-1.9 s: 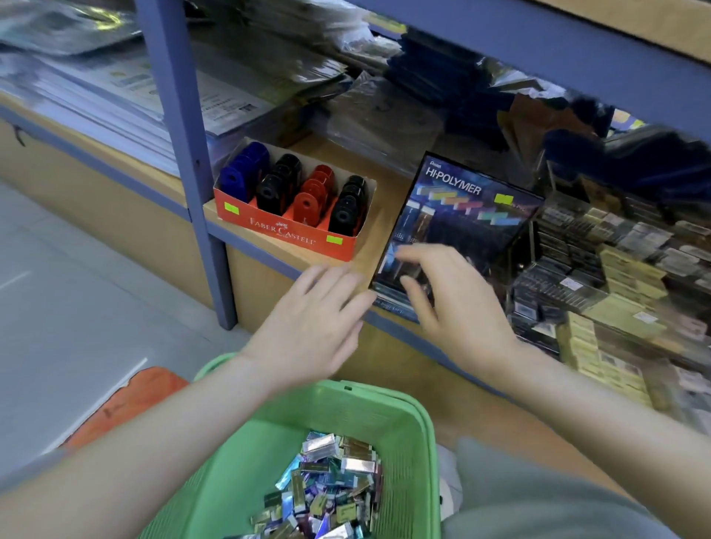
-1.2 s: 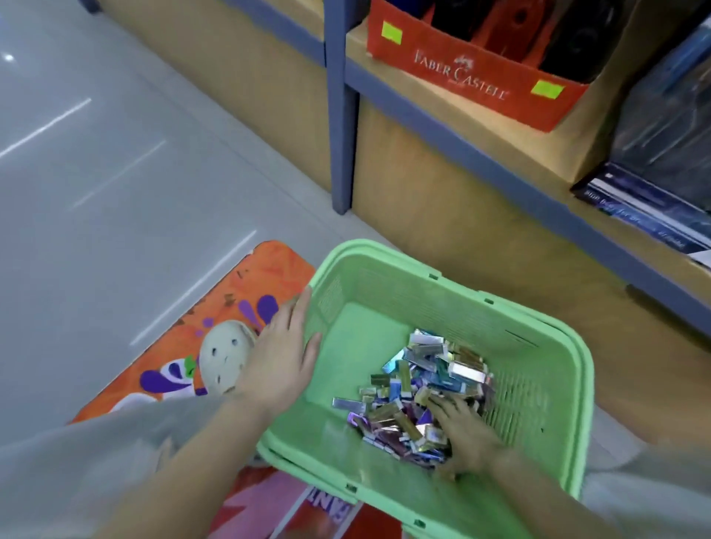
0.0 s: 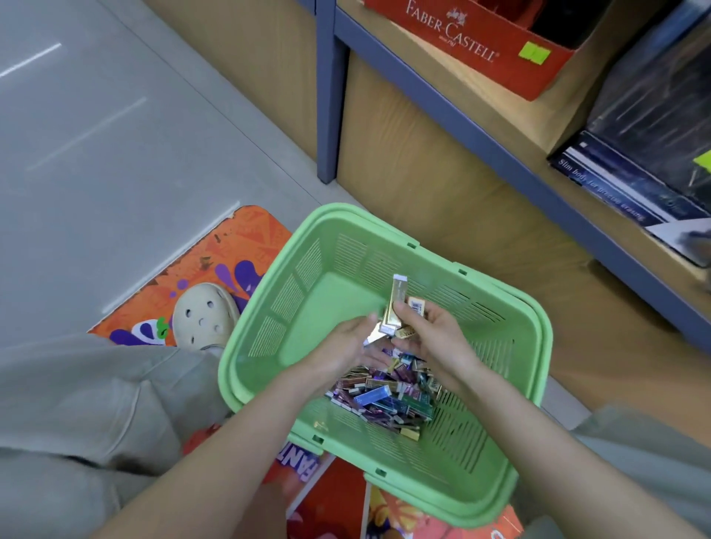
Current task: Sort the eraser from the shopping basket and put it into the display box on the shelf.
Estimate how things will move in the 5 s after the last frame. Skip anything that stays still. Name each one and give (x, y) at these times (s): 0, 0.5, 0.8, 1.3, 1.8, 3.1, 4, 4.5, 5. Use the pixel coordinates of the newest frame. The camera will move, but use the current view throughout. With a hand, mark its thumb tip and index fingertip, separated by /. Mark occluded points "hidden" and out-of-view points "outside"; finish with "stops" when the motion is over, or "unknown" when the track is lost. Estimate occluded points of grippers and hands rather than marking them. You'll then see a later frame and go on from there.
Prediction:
small yellow eraser: (416, 307) (467, 300) (488, 325) (625, 277) (707, 263) outside hidden hidden hidden
small yellow eraser: (405, 332) (454, 330) (484, 366) (591, 325) (588, 293) outside outside outside outside
slim gold eraser: hidden (436, 312) (456, 342) (510, 303) (549, 286) outside outside outside outside
slim teal eraser: hidden hidden hidden (528, 253) (563, 240) outside outside outside outside
slim rose-gold eraser: hidden (368, 301) (432, 279) (507, 244) (545, 233) outside outside outside outside
left hand: (378, 315)/(385, 322) (361, 304)/(372, 304) (432, 294)/(446, 298) (529, 270)/(540, 271) (577, 263)/(573, 267) outside outside outside outside
right hand: (393, 306)/(388, 311) (439, 292)/(438, 302) (449, 327)/(456, 341) (623, 276)/(602, 270) (689, 262)/(710, 249) outside outside outside outside

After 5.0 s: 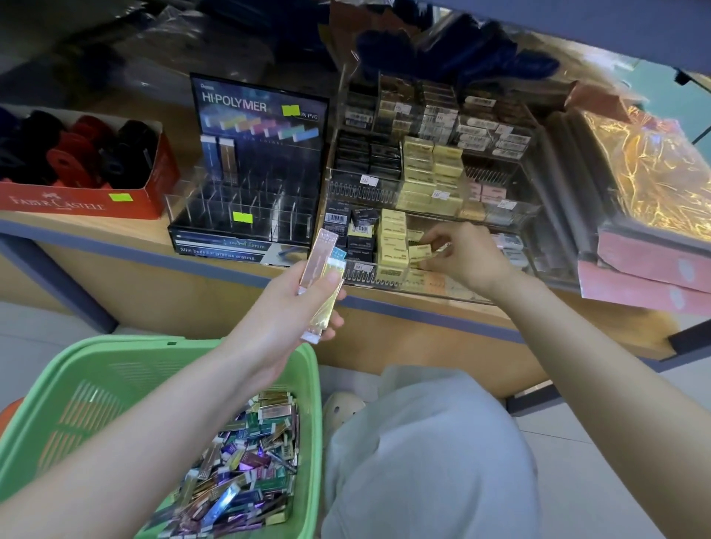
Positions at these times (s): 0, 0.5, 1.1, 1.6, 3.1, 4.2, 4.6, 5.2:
slim gold eraser: (327, 300) (311, 307) (303, 312) (247, 171) (202, 160) (140, 161) (140, 161) hidden
slim copper eraser: hidden hidden hidden (169, 302) (98, 225) (136, 247) (216, 129) (228, 147)
slim teal eraser: (338, 256) (321, 264) (317, 271) (174, 260) (111, 223) (105, 268) (102, 243) (106, 236)
slim rose-gold eraser: (318, 259) (304, 266) (300, 268) (155, 257) (115, 263) (133, 280) (117, 266) (121, 257)
left hand: (338, 266)/(347, 270) (317, 279)/(329, 272) (311, 277)/(332, 277) (167, 265)/(182, 273) (98, 229)/(122, 221) (137, 258)/(149, 258) (108, 240)/(125, 235) (109, 231)/(128, 229)
right hand: (420, 259)/(420, 241) (411, 254)/(416, 243) (314, 293)/(318, 286) (283, 164)/(283, 154) (227, 156)/(222, 146) (149, 244)/(149, 239) (220, 141)/(223, 136) (221, 135)/(221, 130)

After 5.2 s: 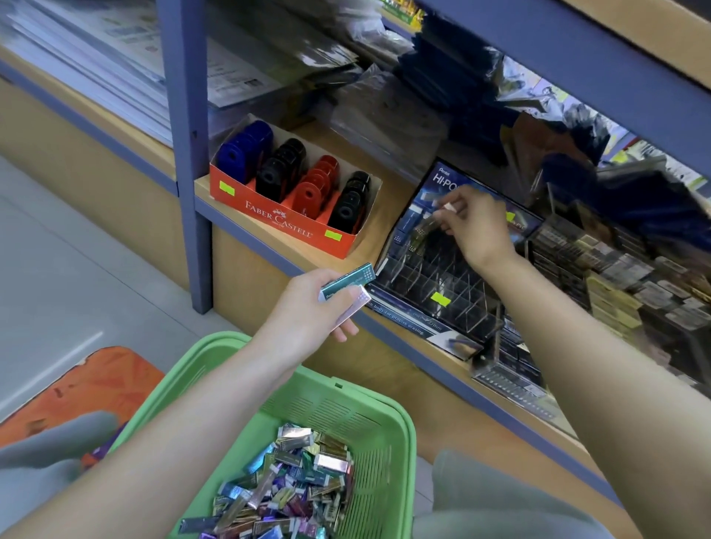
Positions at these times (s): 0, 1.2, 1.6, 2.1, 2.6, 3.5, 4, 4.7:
slim teal eraser: (348, 282) (359, 293) (387, 319) (448, 241) (448, 230) (442, 236) (438, 240) (438, 240)
slim rose-gold eraser: (352, 306) hidden (359, 290) (353, 276) (353, 277) (359, 291) (396, 337) (457, 228)
left hand: (357, 282)/(365, 281) (371, 303)/(381, 292) (379, 291)/(383, 296) (357, 270)/(378, 272) (356, 273)/(376, 271) (358, 290)/(376, 281) (408, 335)/(414, 328) (426, 192)/(421, 166)
right hand: (436, 212)/(437, 207) (367, 293)/(360, 285) (394, 339)/(393, 324) (438, 244)/(456, 219) (440, 232)/(446, 224) (397, 248)/(387, 238) (382, 353)/(393, 337) (467, 217)/(470, 212)

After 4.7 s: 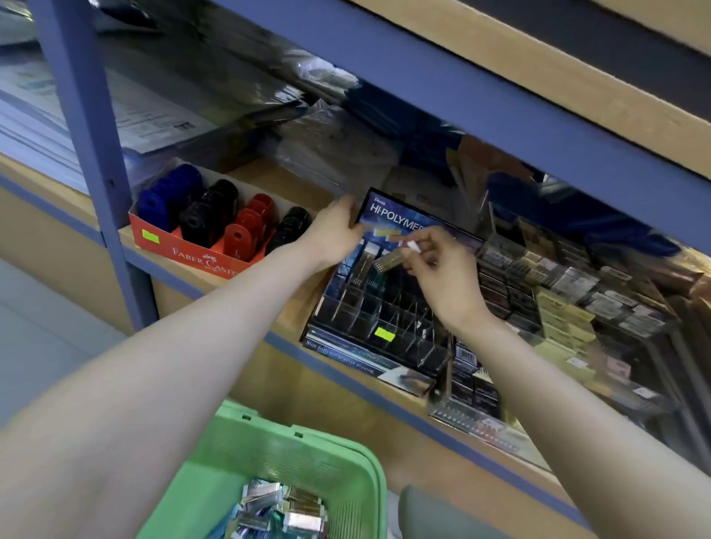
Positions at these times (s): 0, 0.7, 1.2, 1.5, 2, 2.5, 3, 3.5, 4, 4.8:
slim rose-gold eraser: (394, 257) (363, 266) (368, 259) (356, 266) (353, 266) hidden hidden hidden hidden hidden
bunch of slim metallic erasers: hidden hidden hidden hidden hidden hidden hidden hidden (214, 521) outside
left hand: (365, 222)/(360, 197) (343, 227)/(345, 204) (278, 273)/(287, 252) (248, 308)/(267, 271) (256, 301)/(271, 261) (204, 365)/(224, 332) (104, 513)/(104, 450) (102, 510)/(86, 451) (111, 538)/(125, 490) (152, 509)/(175, 524)
right hand: (404, 245)/(404, 240) (365, 254)/(365, 244) (373, 245)/(372, 237) (359, 255)/(358, 249) (352, 262)/(352, 250) (340, 297)/(339, 280) outside/(248, 490) outside/(217, 525) (203, 537)/outside outside

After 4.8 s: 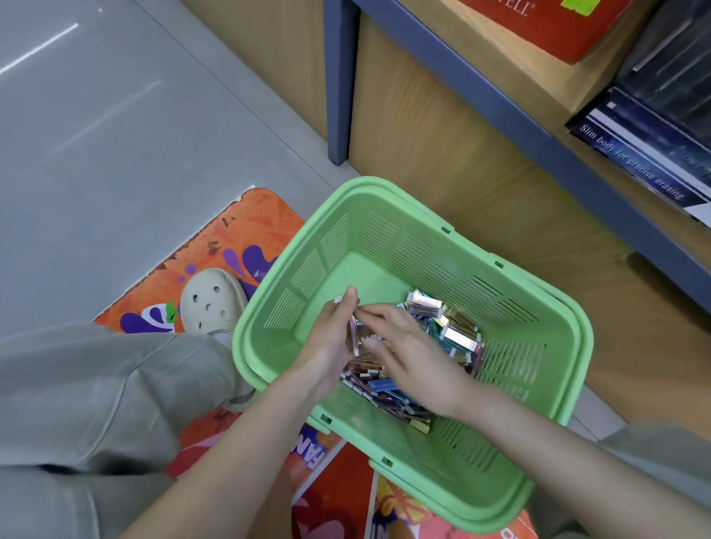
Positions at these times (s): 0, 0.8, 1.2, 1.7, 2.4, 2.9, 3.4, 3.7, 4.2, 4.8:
slim purple eraser: hidden hidden hidden hidden (420, 358) (660, 354) outside outside outside outside
slim rose-gold eraser: hidden hidden hidden hidden hidden (518, 321) (577, 248) (648, 206) (620, 159) (614, 161)
bunch of slim metallic erasers: (352, 330) (334, 336) (327, 340) (315, 338) (362, 354) (479, 317) (533, 242) (596, 205) (572, 160) (562, 166)
left hand: (354, 285)/(366, 304) (319, 295)/(354, 315) (314, 300)/(349, 318) (336, 326)/(339, 330) (399, 332)/(400, 337) (543, 309)/(547, 317) (638, 225)/(571, 232) outside/(656, 182) (657, 121)/(633, 131) (652, 128)/(627, 145)
right hand: (361, 339)/(348, 307) (363, 372)/(378, 336) (370, 363)/(381, 341) (375, 346)/(380, 327) (398, 352)/(397, 344) (656, 268)/(633, 281) (710, 277)/outside outside outside outside

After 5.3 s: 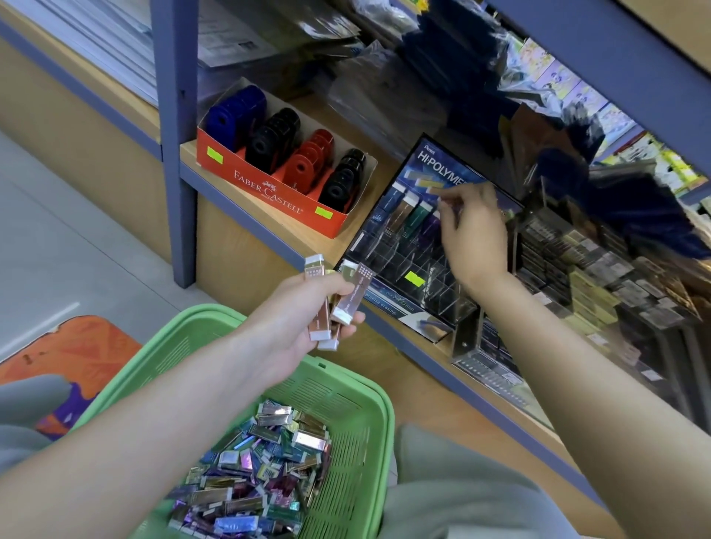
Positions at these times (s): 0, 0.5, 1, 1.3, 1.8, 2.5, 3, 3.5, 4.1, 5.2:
slim rose-gold eraser: (352, 295) (374, 314) (388, 296) (435, 211) (410, 210) hidden hidden hidden hidden hidden
slim gold eraser: (347, 272) (374, 287) (358, 281) (346, 275) (333, 274) (340, 288) (399, 292) (432, 208) (406, 220) (411, 225)
small yellow eraser: hidden (346, 286) (334, 266) (326, 261) (319, 258) (315, 272) (337, 289) (340, 285) (341, 280) (395, 338)
bunch of slim metallic erasers: (318, 299) (327, 305) (320, 289) (313, 284) (304, 283) (301, 292) (321, 310) (325, 308) (323, 306) (360, 342)
left hand: (357, 287)/(355, 287) (378, 291)/(371, 282) (363, 263)/(365, 258) (352, 260)/(354, 255) (340, 265)/(344, 254) (345, 272)/(344, 277) (364, 294)/(364, 300) (353, 292)/(359, 282) (352, 282)/(348, 279) (397, 345)/(386, 351)
right hand: (445, 201)/(442, 195) (379, 310)/(382, 278) (372, 313)/(387, 313) (440, 205)/(439, 200) (410, 209)/(415, 196) (360, 247)/(347, 269) (410, 288)/(412, 280) (444, 197)/(445, 195) (410, 206)/(417, 199) (402, 336)/(390, 333)

